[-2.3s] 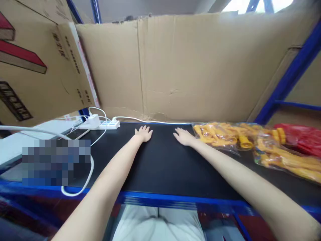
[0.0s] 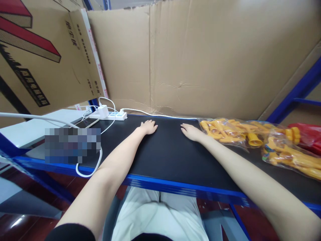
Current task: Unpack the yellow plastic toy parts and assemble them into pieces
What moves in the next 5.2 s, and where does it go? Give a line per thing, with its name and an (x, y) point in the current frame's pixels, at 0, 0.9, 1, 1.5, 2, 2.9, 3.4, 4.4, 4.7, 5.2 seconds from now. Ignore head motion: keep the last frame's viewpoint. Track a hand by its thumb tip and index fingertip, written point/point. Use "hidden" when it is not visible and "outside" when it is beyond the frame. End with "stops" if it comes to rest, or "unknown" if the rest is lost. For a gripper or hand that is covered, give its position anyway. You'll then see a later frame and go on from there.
small clear plastic bag: (223, 133) (203, 133) (201, 134) (182, 130) (178, 131) (174, 122) (171, 117) (183, 99) (187, 96) (173, 112)
bunch of small yellow toy parts: (222, 131) (201, 132) (199, 132) (180, 129) (177, 129) (174, 121) (173, 122) (170, 131) stops
left hand: (158, 125)/(155, 123) (158, 125)/(156, 123) (158, 126)/(157, 123) (167, 131)/(171, 122) (163, 121)/(162, 119) (165, 102)/(165, 102) (163, 93)/(163, 90) (167, 107)/(164, 110) (167, 107)/(165, 111) (159, 96)/(165, 108)

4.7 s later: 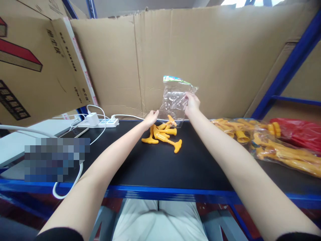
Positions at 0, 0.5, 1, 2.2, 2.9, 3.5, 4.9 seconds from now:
small clear plastic bag: (177, 99) (164, 115) (165, 120) (178, 107) (171, 110) (172, 108) (172, 131)
left hand: (159, 111)/(158, 115) (149, 101)/(157, 112) (158, 117)/(153, 117) (157, 110)/(156, 117) (153, 126)/(154, 124) (157, 124)/(155, 121) (154, 114)/(152, 118)
right hand: (185, 94)/(185, 93) (176, 124)/(172, 120) (182, 117)/(180, 119) (187, 121)/(188, 119) (188, 121)/(184, 122) (190, 118)/(187, 121) (188, 119)/(187, 120)

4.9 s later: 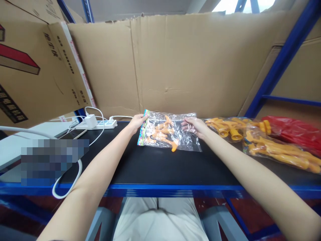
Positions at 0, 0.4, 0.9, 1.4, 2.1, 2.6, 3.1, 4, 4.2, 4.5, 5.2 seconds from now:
small clear plastic bag: (169, 131) (170, 132) (169, 133) (169, 133) (161, 116) (164, 118) (198, 121) (195, 128) (194, 130) (194, 129) (198, 130)
bunch of small yellow toy parts: (160, 134) (160, 134) (160, 134) (160, 134) (160, 134) (160, 134) (161, 133) (158, 129) (152, 127) (152, 126) (158, 126)
left hand: (151, 115)/(149, 119) (152, 114)/(151, 117) (149, 113)/(148, 117) (150, 112)/(149, 116) (136, 112)/(137, 113) (142, 116)/(142, 116) (159, 127)/(155, 121) (160, 138)/(162, 126) (154, 134)/(156, 124) (153, 133)/(155, 124) (160, 130)/(158, 123)
right hand: (184, 119)/(183, 120) (184, 119)/(182, 119) (185, 117)/(184, 118) (185, 116)/(185, 117) (187, 113)/(182, 114) (183, 119)/(182, 118) (217, 110)/(215, 110) (183, 132)/(181, 126) (183, 134)/(181, 132) (182, 133)/(180, 131) (189, 140)/(191, 140)

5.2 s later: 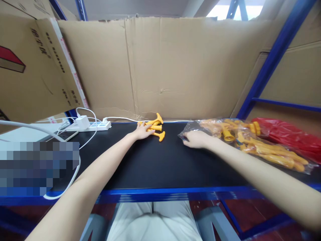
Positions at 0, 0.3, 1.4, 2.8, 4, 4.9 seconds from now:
small clear plastic bag: (193, 131) (208, 113) hidden (102, 126) stops
bunch of small yellow toy parts: (153, 127) (170, 130) (185, 129) stops
left hand: (155, 131)/(153, 125) (173, 133)/(168, 127) unknown
right hand: (184, 142)/(186, 141) (204, 114)/(204, 113) (161, 137)/(154, 134) (171, 137)/(166, 133) (227, 146)/(236, 147) unknown

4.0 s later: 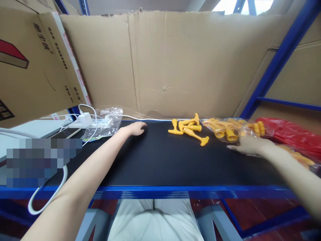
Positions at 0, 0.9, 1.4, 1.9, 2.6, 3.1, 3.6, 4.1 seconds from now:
large clear plastic bag: (281, 151) hidden hidden (258, 140) (162, 117) (151, 122) (161, 120) (161, 118)
bunch of large yellow toy parts: (285, 153) hidden hidden (258, 142) (166, 119) (152, 124) (163, 123) (163, 122)
left hand: (143, 130)/(146, 126) (146, 129)/(150, 126) (144, 129)/(147, 126) (143, 130)/(147, 128) (155, 119)/(163, 125) (142, 109)/(148, 121) (156, 107)/(159, 111) (150, 112)/(152, 112)

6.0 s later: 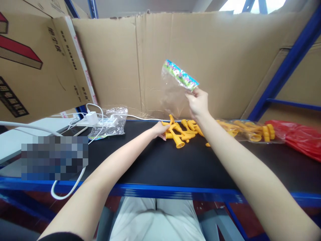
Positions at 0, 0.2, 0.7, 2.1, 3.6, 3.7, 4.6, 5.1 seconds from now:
large clear plastic bag: (173, 93) (166, 102) (160, 113) (166, 120) (168, 132) (164, 126) (168, 106) (171, 106)
left hand: (171, 126)/(170, 129) (165, 122)/(164, 126) (148, 118)/(149, 120) (149, 118)/(147, 121) (150, 115)/(148, 118) (146, 113)/(146, 114) (154, 122)/(151, 125) (145, 112)/(146, 115)

